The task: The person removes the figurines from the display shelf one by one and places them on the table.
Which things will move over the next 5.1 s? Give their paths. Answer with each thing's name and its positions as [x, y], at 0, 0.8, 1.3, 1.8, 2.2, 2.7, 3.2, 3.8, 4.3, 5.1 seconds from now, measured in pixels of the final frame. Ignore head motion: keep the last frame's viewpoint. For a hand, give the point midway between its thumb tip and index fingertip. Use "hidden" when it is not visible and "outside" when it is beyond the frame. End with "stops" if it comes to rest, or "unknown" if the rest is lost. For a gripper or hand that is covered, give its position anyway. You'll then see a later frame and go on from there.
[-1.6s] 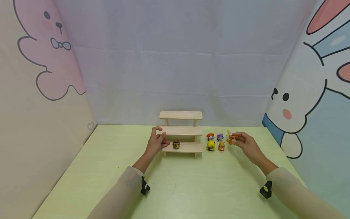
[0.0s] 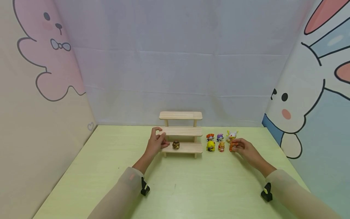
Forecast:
right hand: [231, 144] [233, 141] [233, 141] [233, 138] [236, 133] [238, 129] [236, 128] [233, 127] stops

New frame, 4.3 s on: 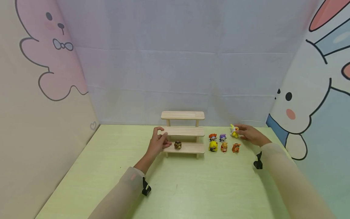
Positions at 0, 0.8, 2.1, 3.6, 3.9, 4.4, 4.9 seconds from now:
right hand: [234, 129] [235, 129] [232, 134] [235, 128] [233, 124] [220, 127] [207, 136]

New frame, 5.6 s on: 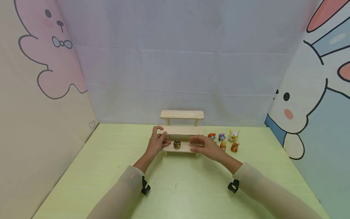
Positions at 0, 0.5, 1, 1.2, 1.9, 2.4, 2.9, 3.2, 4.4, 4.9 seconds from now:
brown owl figurine: [177, 144] [177, 144] [177, 144] [177, 144] [177, 144] [179, 143] [181, 144] [184, 144] [197, 145] [206, 146]
right hand: [189, 144] [181, 145] [177, 143] [175, 143] [173, 143] [174, 142] [178, 142] [181, 142] [195, 144] [202, 145]

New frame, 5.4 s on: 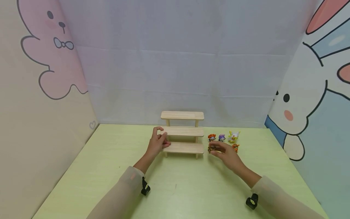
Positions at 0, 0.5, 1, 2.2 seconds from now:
brown owl figurine: [212, 148] [214, 154] [214, 156] [214, 157]
right hand: [209, 148] [212, 153] [212, 156] unknown

